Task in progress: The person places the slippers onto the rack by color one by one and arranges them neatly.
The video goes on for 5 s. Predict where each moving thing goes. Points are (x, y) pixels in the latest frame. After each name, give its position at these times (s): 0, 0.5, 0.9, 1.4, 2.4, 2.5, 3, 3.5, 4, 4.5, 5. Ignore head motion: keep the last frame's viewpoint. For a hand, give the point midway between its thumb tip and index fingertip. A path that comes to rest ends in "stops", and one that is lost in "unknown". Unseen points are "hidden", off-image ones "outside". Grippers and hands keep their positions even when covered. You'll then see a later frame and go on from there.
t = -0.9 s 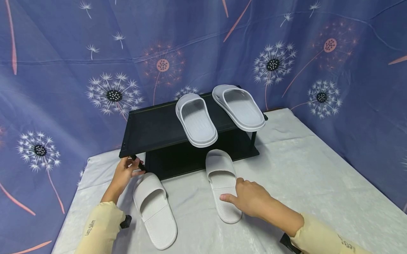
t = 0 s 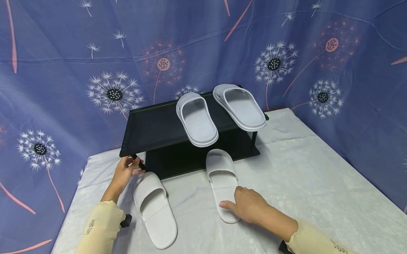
white slipper: (224, 186) (224, 186) (224, 186) (223, 185) (219, 186) (217, 187) (215, 185) (216, 173) (223, 158) (227, 148) (228, 145)
right hand: (235, 203) (232, 206) (228, 211) (228, 210) (232, 206) (233, 205) (237, 200) (237, 190) (239, 174) (240, 162) (238, 157)

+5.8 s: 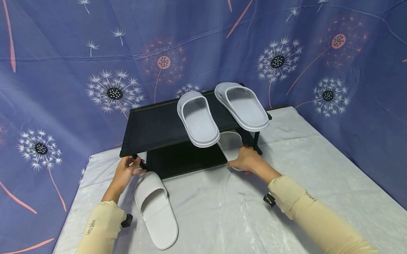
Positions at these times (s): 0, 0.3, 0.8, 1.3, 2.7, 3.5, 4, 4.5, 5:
right hand: (240, 159) (240, 161) (240, 163) (240, 162) (221, 171) (194, 200) (180, 216) (170, 230) (165, 231)

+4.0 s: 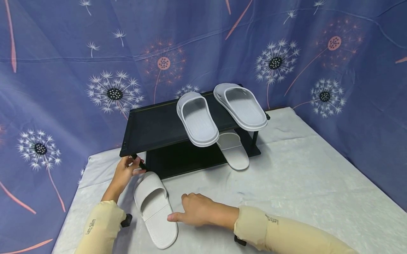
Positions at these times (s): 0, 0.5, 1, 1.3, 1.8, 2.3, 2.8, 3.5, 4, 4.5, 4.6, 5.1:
white slipper: (156, 210) (156, 210) (156, 210) (156, 210) (155, 210) (154, 211) (153, 208) (163, 200) (171, 186) (182, 168) (183, 166) (191, 157)
right hand: (180, 215) (170, 229) (165, 230) (163, 230) (161, 232) (163, 230) (167, 226) (178, 216) (186, 202) (194, 184) (195, 180) (200, 168)

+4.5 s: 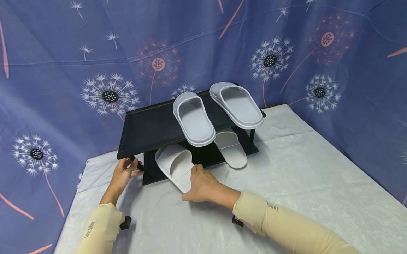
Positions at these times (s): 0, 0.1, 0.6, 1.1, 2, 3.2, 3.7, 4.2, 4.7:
white slipper: (179, 169) (181, 166) (188, 157) (194, 153) stops
right hand: (192, 184) (193, 180) (197, 168) (202, 162) (203, 160) (205, 160) (202, 161) (200, 161) (199, 157)

